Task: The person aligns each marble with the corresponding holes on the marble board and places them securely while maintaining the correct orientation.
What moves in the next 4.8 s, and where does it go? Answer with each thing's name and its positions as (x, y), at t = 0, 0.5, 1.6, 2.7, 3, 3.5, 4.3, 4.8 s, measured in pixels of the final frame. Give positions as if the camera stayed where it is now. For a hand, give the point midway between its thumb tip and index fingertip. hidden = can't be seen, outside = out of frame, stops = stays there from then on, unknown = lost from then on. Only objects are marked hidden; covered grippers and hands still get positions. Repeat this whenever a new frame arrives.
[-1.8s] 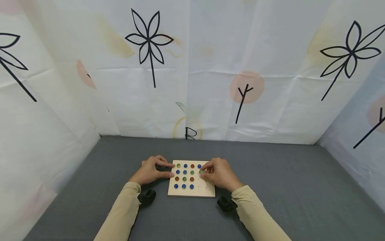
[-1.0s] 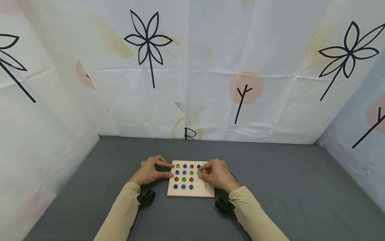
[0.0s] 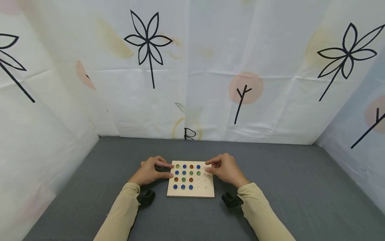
light blue glass marble: hidden hidden (234, 181) (228, 176) (219, 175) (204, 177) (200, 178) (199, 179)
right hand: (205, 169) (215, 166) (234, 185) (229, 180) (218, 178) (203, 179) (198, 182) (197, 182)

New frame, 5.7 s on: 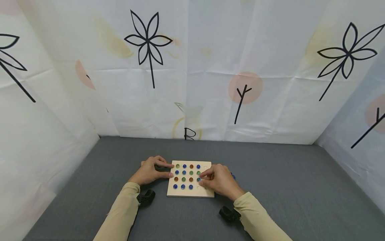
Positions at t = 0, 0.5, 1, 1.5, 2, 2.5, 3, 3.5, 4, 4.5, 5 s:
light blue glass marble: (234, 177) (234, 177) (234, 177) (234, 177) (234, 177) (233, 178) (233, 177) (232, 172) (227, 170) (213, 179) (207, 184)
right hand: (199, 182) (212, 172) (223, 167) (231, 172) (234, 178) (233, 180) (233, 179) (232, 175) (226, 173) (212, 183) (206, 186)

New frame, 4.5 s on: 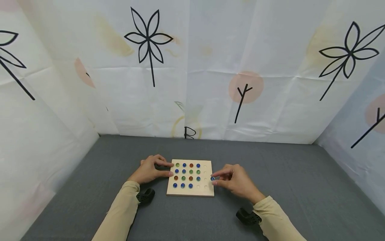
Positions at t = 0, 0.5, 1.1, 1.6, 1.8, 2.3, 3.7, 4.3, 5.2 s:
light blue glass marble: (213, 179) (207, 183) (204, 181) (201, 185) stops
right hand: (212, 182) (205, 185) (202, 185) (199, 188) (198, 188) (196, 188) (220, 170) (232, 166) (229, 172)

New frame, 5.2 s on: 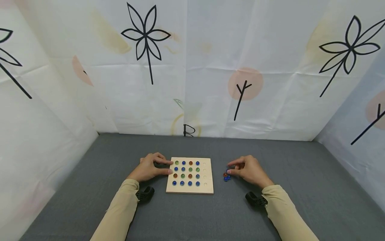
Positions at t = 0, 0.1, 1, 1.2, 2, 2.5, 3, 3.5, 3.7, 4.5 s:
dark blue glass marble: (229, 169) (229, 169) (226, 166) (224, 166) (210, 160) (207, 162) (206, 163) stops
right hand: (228, 170) (228, 170) (226, 169) (223, 168) (208, 164) (207, 164) (204, 165) (203, 165) (203, 165) (207, 162)

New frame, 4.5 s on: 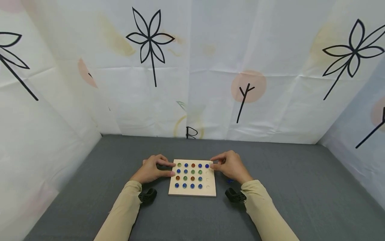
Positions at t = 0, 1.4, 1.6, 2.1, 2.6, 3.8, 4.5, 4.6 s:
light blue glass marble: hidden (232, 178) (232, 178) (232, 178) (232, 175) (215, 166) (210, 170) (210, 170)
right hand: (210, 165) (231, 179) (230, 180) (230, 181) (230, 177) (214, 169) (209, 173) (209, 173)

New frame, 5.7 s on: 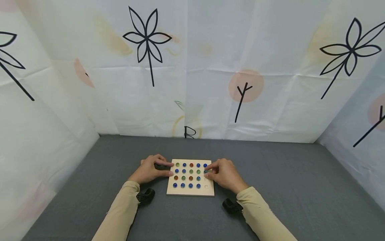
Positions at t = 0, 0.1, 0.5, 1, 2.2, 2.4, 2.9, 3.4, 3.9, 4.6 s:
red-brown glass marble: (226, 176) (226, 176) (226, 176) (226, 176) (226, 176) (227, 174) (227, 173) (226, 171) (220, 168) (212, 174)
right hand: (204, 174) (204, 174) (209, 171) (220, 169) (225, 176) (226, 176) (226, 175) (225, 174) (219, 171) (210, 178)

